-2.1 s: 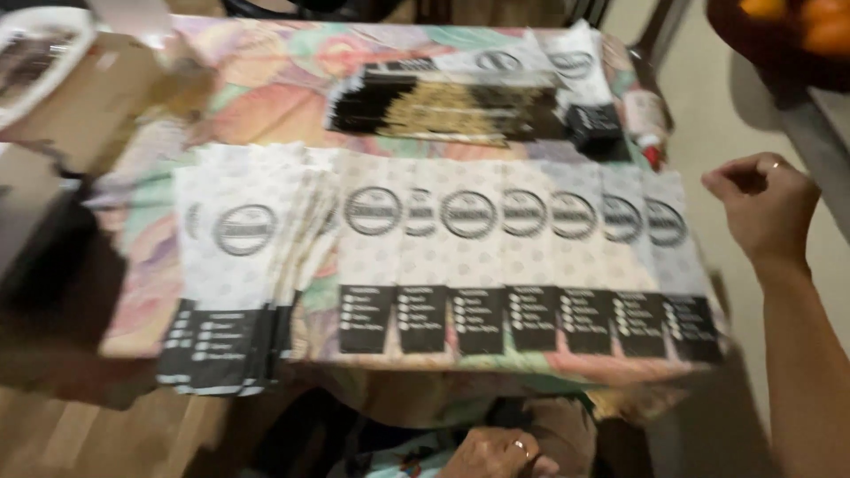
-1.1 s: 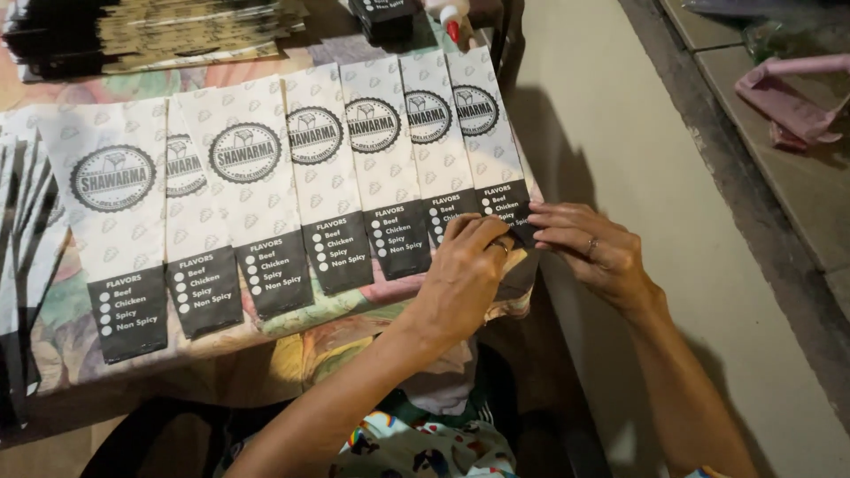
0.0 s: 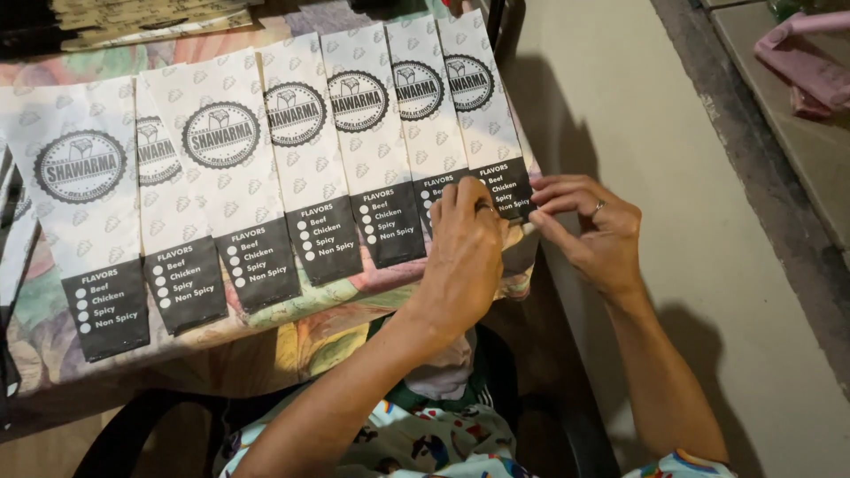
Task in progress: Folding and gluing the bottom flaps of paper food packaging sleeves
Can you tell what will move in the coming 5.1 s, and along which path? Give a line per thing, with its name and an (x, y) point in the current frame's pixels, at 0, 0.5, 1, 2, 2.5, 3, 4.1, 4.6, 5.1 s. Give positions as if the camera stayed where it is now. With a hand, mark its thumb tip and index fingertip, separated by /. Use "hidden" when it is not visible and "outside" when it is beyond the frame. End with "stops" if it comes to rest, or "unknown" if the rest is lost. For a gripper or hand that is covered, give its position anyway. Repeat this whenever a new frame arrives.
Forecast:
white and black shawarma paper sleeve: (428, 133) (428, 133) (428, 133) (434, 133) (437, 139) (436, 139) (434, 140) (427, 142) (408, 142)
left hand: (497, 227)/(490, 235) (497, 228)/(494, 223) (511, 234)/(494, 215) (445, 246)/(458, 244) (458, 251)/(453, 239) (445, 242)/(434, 264) (463, 247)/(442, 243) (440, 247)/(440, 252) (375, 260)/(367, 247)
right hand: (524, 210)/(538, 215) (522, 201)/(540, 191) (528, 207)/(539, 199) (481, 235)/(477, 233) (486, 242)/(483, 242) (480, 232)/(492, 235) (471, 227)/(469, 227) (469, 231)/(468, 226) (451, 232)/(450, 229)

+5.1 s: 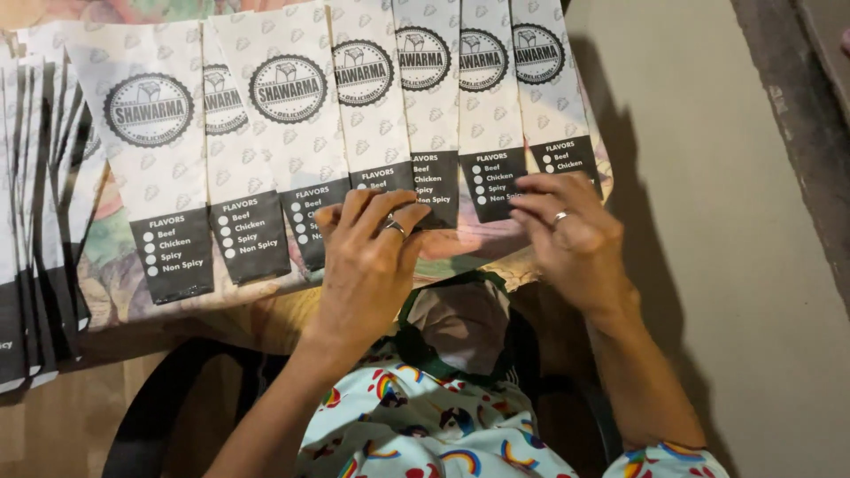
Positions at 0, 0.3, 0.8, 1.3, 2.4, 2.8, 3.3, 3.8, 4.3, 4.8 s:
white and black shawarma paper sleeve: (429, 108) (431, 107) (428, 107) (438, 123) (437, 122) (439, 121) (439, 121) (439, 121) (450, 128) (450, 128)
left hand: (432, 227)/(426, 214) (443, 227)/(440, 206) (427, 230)/(428, 209) (448, 243)/(444, 241) (443, 237)/(440, 239) (436, 230)/(430, 244) (438, 233)/(417, 226) (459, 216)/(432, 219) (477, 349)/(472, 314) (467, 339)/(459, 340)
right hand: (510, 205)/(511, 202) (506, 212)/(497, 209) (452, 223)/(449, 216) (480, 250)/(477, 232) (488, 250)/(476, 241) (472, 225)/(481, 231) (455, 217)/(468, 209) (467, 218)/(472, 213) (491, 299)/(488, 291) (485, 330)/(489, 335)

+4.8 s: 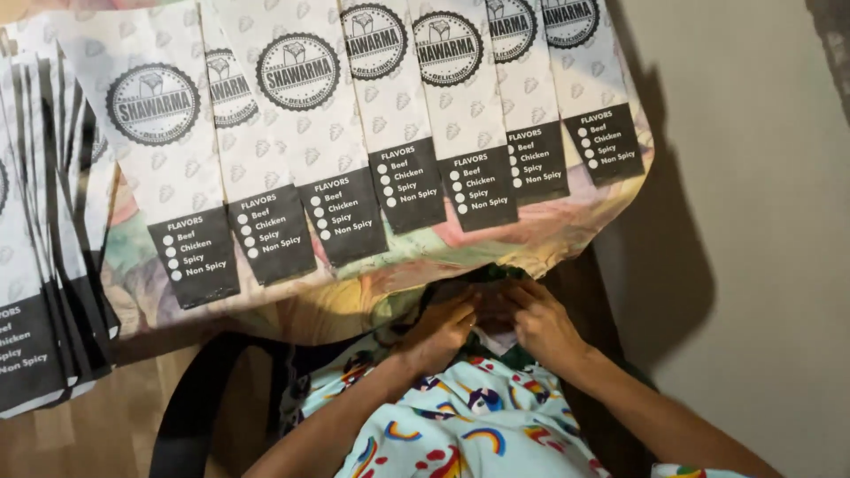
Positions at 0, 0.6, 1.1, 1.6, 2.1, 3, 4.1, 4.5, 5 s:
white and black shawarma paper sleeve: (388, 93) (388, 93) (388, 93) (388, 93) (388, 93) (374, 102) (378, 111) stops
left hand: (486, 321)/(477, 321) (478, 318)/(488, 301) (469, 318)/(474, 319) (481, 301)/(479, 308) (505, 365)/(468, 359) (385, 241)/(376, 253) (389, 240)/(385, 250) (385, 226)/(378, 246) (385, 237)/(371, 238)
right hand: (504, 312)/(507, 316) (514, 308)/(493, 307) (517, 309)/(504, 299) (526, 308)/(531, 309) (533, 240)/(540, 159) (423, 223)/(430, 223) (433, 235)/(435, 237) (423, 219)/(439, 228) (418, 221)/(413, 227)

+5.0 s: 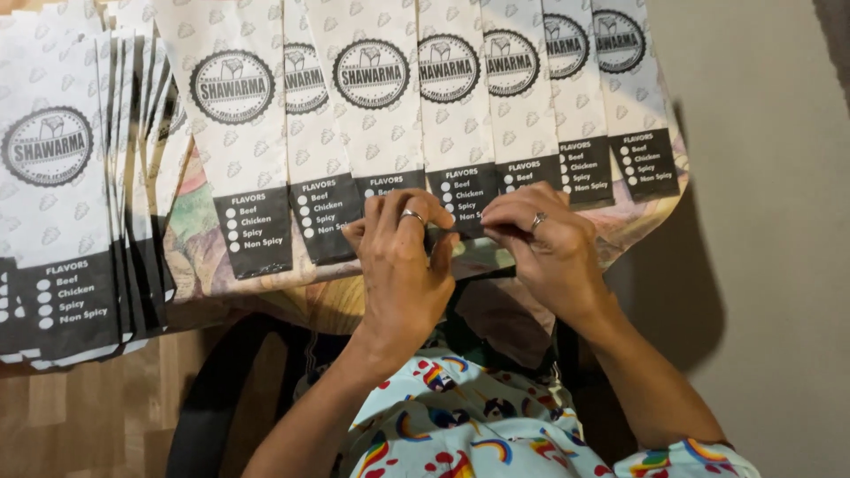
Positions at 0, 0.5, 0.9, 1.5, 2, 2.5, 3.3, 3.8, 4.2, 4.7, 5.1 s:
left hand: (448, 235)/(442, 234) (460, 231)/(452, 220) (453, 226)/(457, 217) (384, 261)/(382, 244) (372, 261)/(384, 248) (384, 269)/(388, 258) (378, 249)/(369, 259) (363, 247)/(362, 244) (369, 242)/(350, 244) (414, 290)/(420, 288) (492, 349)/(510, 317)
right hand: (483, 223)/(480, 228) (487, 222)/(484, 221) (485, 224)/(479, 216) (415, 251)/(410, 243) (412, 255)/(408, 250) (422, 256)/(421, 259) (416, 245)/(430, 238) (421, 245)/(407, 240) (429, 248)/(414, 242) (440, 262)/(442, 258) (527, 337)/(523, 305)

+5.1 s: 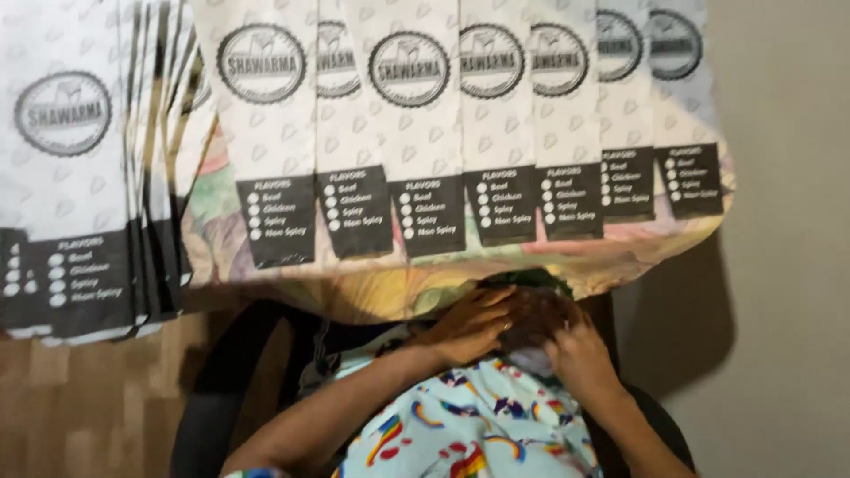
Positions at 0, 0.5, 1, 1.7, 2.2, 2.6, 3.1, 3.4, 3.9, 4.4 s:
white and black shawarma paper sleeve: (344, 113) (344, 113) (344, 113) (335, 111) (332, 116) (333, 119) (328, 119) (332, 119) (334, 126) (332, 128)
left hand: (502, 345)/(523, 314) (504, 313)/(490, 329) (467, 365)/(402, 360) (328, 257)/(323, 226) (328, 257)/(327, 239) (321, 264)/(316, 251) (320, 256)/(314, 242) (322, 255)/(309, 250) (313, 260)/(318, 256) (325, 246)/(315, 249)
right hand: (539, 336)/(538, 304) (554, 338)/(557, 335) (511, 332)/(502, 323) (383, 255)/(368, 227) (372, 251)/(375, 250) (373, 269)/(366, 240) (381, 268)/(366, 248) (378, 252)/(371, 245) (368, 252)/(373, 252) (368, 243)/(379, 251)

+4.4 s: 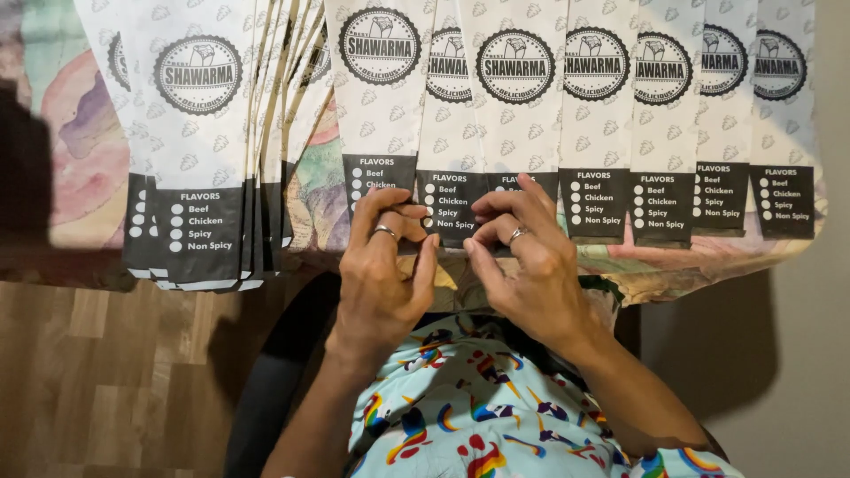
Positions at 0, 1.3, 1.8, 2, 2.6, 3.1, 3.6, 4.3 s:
white and black shawarma paper sleeve: (380, 101) (380, 101) (380, 101) (380, 101) (369, 106) (370, 108) (369, 108) (374, 119)
left hand: (432, 233)/(422, 234) (418, 230)/(414, 220) (420, 232)/(416, 219) (414, 233)/(415, 219) (336, 245)/(338, 250) (336, 243)/(344, 218) (331, 238)/(345, 237) (348, 233)/(339, 238)
right hand: (469, 234)/(480, 243) (476, 237)/(474, 231) (501, 297)/(478, 273) (504, 289)/(475, 272) (386, 257)/(383, 232) (380, 248)/(380, 233) (380, 251)/(384, 245) (385, 240)/(397, 247)

